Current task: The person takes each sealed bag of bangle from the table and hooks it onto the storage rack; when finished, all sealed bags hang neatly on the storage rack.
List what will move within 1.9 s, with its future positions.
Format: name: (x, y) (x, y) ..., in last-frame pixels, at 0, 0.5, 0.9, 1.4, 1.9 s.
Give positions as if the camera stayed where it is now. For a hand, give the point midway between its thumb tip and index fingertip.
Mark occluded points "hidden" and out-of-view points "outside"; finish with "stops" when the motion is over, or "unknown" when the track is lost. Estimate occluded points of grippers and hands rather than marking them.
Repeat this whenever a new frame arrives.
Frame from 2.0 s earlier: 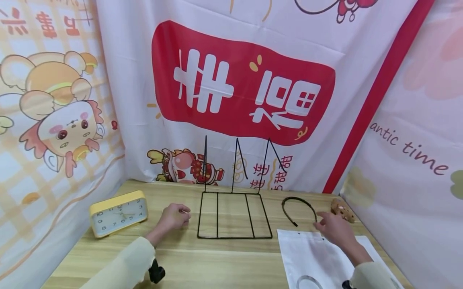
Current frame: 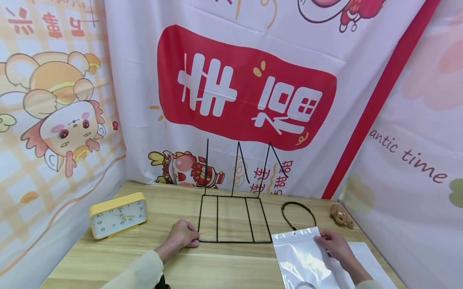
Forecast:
sealed bag with dark bangle: (304, 264) (294, 258) (270, 249) (248, 240) (243, 237)
right hand: (313, 238) (303, 224) (286, 212) (266, 206) (263, 203)

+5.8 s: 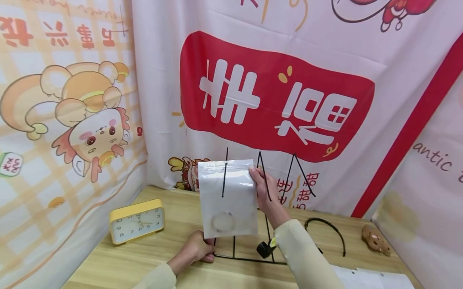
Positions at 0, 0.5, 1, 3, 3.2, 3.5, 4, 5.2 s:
sealed bag with dark bangle: (228, 198) (228, 184) (228, 178) stops
sealed bag with yellow bangle: (350, 280) (350, 280) (350, 280) hidden (358, 287) (354, 285) (338, 275) (288, 249)

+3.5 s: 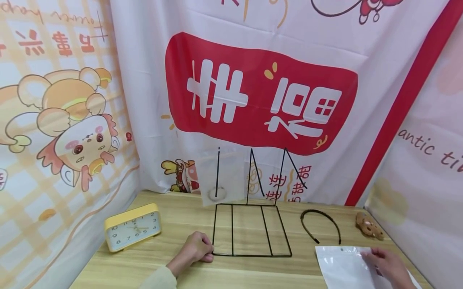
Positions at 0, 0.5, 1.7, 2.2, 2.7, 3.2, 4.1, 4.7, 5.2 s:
sealed bag with yellow bangle: (347, 271) (329, 263) (271, 238) (262, 224) (256, 212) (252, 199) (250, 182) (248, 179) (250, 177)
right hand: (358, 252) (343, 232) (292, 200) (284, 192) (278, 181) (274, 172) (270, 157) stops

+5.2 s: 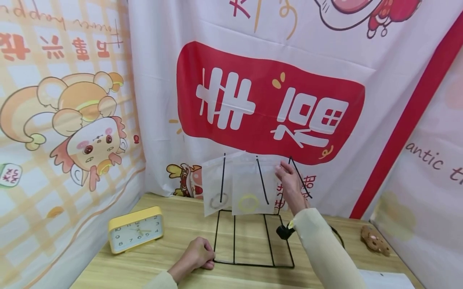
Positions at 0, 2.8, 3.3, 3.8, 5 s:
sealed bag with pale bangle: (387, 281) hidden (389, 279) (361, 266) (310, 230)

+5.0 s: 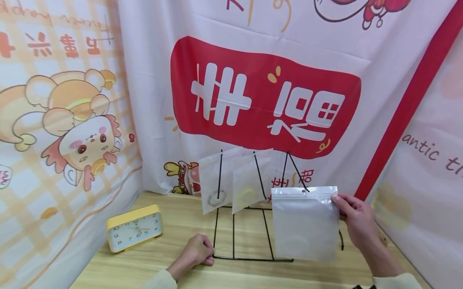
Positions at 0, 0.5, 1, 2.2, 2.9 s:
sealed bag with pale bangle: (305, 224) (308, 230) (307, 220) (293, 190) hidden
right hand: (326, 195) (332, 198) (329, 193) (311, 164) unknown

